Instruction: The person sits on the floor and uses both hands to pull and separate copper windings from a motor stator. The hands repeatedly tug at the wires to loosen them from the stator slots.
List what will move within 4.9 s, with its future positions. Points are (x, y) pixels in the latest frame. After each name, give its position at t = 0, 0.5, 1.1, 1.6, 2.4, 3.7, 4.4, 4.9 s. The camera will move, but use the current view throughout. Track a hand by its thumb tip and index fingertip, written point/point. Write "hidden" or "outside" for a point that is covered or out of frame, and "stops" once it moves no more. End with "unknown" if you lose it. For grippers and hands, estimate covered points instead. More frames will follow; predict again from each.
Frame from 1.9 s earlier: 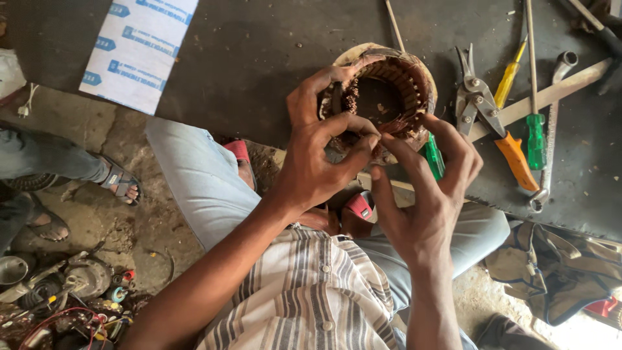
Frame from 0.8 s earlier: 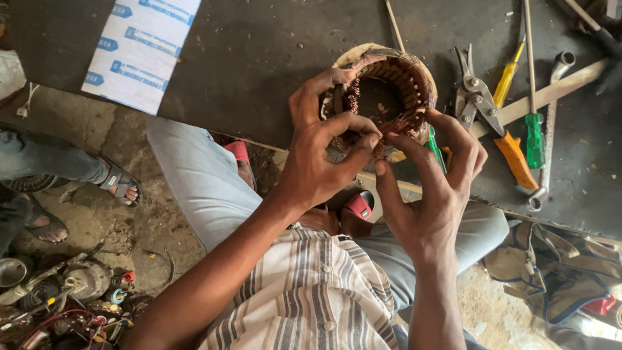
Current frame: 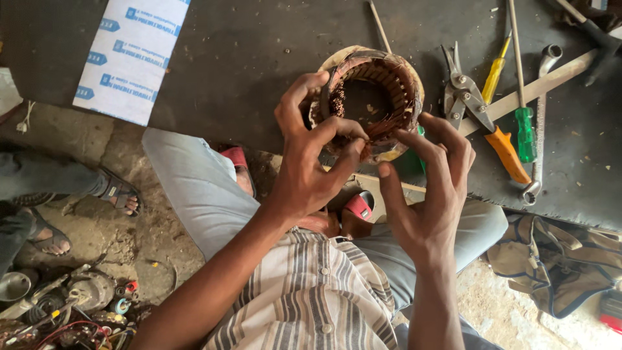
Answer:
left hand: (356, 149)/(358, 138) (368, 171)/(368, 155) (353, 143)/(361, 119) (371, 143)/(372, 132) (369, 141)/(370, 132) (348, 143)/(355, 124) (359, 166)/(360, 146) (360, 158)/(358, 128)
right hand: (383, 166)/(402, 134) (381, 161)/(394, 133) (385, 159)/(386, 133) (379, 162)/(388, 134) (381, 164)/(387, 139) (385, 160)/(379, 139) (387, 149)/(379, 123) (384, 158)/(374, 135)

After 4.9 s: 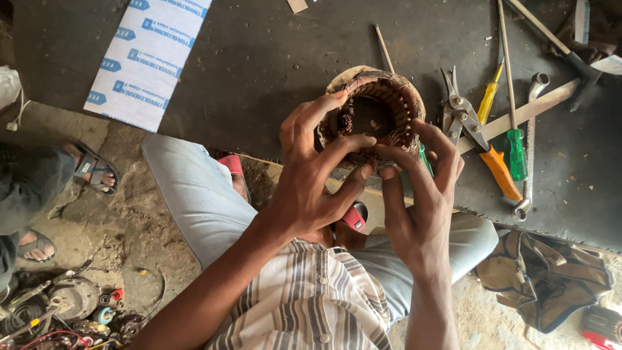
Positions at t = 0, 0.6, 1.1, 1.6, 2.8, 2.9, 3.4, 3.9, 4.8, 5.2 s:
left hand: (369, 171)/(368, 142) (365, 183)/(370, 162) (362, 184)/(369, 159) (361, 183)/(368, 159) (365, 185)/(374, 172) (368, 180)/(373, 165) (364, 179)/(376, 166) (365, 178)/(378, 170) (356, 182)/(369, 169) (358, 183)/(369, 172)
right hand: (392, 171)/(383, 149) (393, 161)/(387, 140) (392, 154)/(402, 122) (391, 157)/(395, 143) (392, 169)/(397, 150) (390, 169)/(395, 156) (406, 166)/(410, 159) (393, 171)/(402, 153) (391, 167)/(399, 159) (387, 171)/(396, 152)

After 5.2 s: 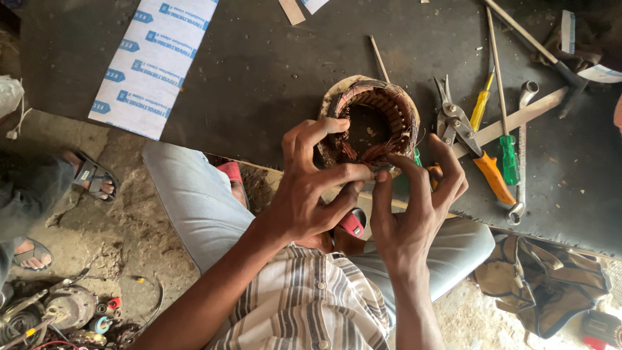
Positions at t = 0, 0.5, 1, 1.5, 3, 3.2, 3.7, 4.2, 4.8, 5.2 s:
left hand: (358, 185)/(368, 174) (371, 169)/(378, 153) (371, 184)/(375, 165) (373, 174)/(379, 150) (359, 186)/(375, 167) (357, 188)/(371, 166) (371, 179)/(375, 150) (373, 177)/(373, 143) (370, 181)/(370, 162) (363, 177)/(366, 142)
right hand: (385, 173)/(394, 156) (382, 173)/(387, 161) (396, 171)/(405, 150) (394, 172)/(399, 150) (387, 165)/(396, 140) (387, 168)/(394, 146) (380, 178)/(386, 159) (381, 177)/(387, 156) (391, 163)/(392, 136) (385, 163)/(389, 152)

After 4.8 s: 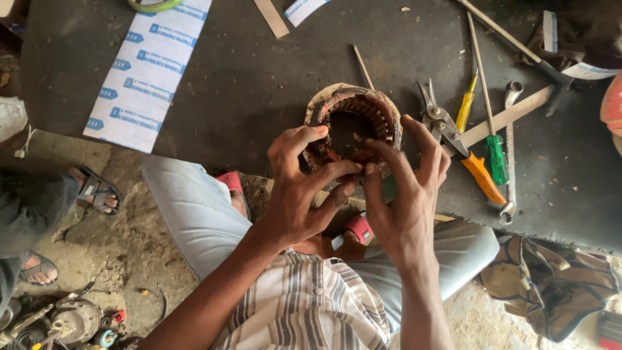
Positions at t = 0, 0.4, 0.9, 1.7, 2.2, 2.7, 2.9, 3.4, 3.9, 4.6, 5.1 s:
left hand: (355, 189)/(355, 169) (346, 186)/(349, 151) (334, 192)/(351, 170) (331, 187)/(346, 148) (338, 192)/(354, 163) (334, 181)/(354, 152) (333, 189)/(352, 165) (334, 191)/(353, 164) (339, 178)/(355, 159) (334, 194)/(352, 167) (334, 192)/(354, 165)
right hand: (375, 170)/(374, 143) (369, 170)/(372, 159) (382, 169)/(388, 153) (381, 180)/(374, 162) (379, 174)/(382, 149) (365, 184)/(366, 164) (366, 188)/(369, 168) (372, 178)/(374, 157) (366, 188)/(366, 165) (365, 180)/(381, 150) (370, 182)/(381, 157)

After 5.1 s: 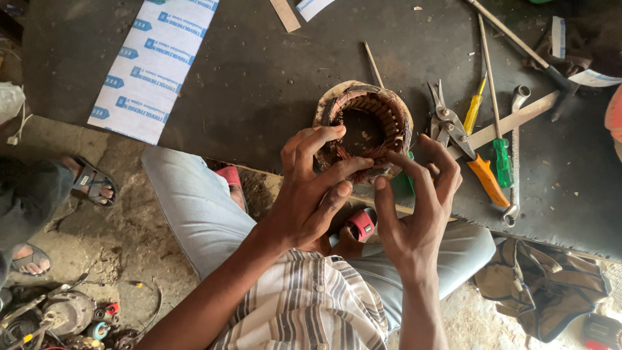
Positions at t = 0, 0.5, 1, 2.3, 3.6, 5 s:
left hand: (346, 188)/(364, 162) (353, 184)/(368, 168) (347, 173)/(372, 153) (343, 186)/(362, 159) (344, 192)/(361, 165) (341, 193)/(359, 166)
right hand: (380, 180)/(392, 155) (385, 178)/(400, 154) (373, 189)/(379, 164) (381, 186)/(377, 171) (386, 177)/(384, 160) (394, 190)/(379, 153)

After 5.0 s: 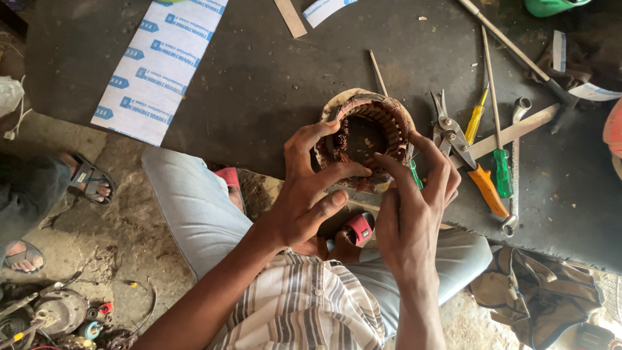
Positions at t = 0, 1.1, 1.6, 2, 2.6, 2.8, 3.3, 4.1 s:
left hand: (343, 197)/(362, 170) (347, 193)/(363, 171) (349, 195)/(357, 155) (349, 195)/(359, 157) stops
right hand: (396, 195)/(382, 158) (396, 185)/(390, 154) (385, 191)/(381, 163) (383, 193)/(378, 170) (378, 181)/(377, 162) (377, 178)/(379, 158) (378, 184)/(386, 176) (380, 179)/(386, 173)

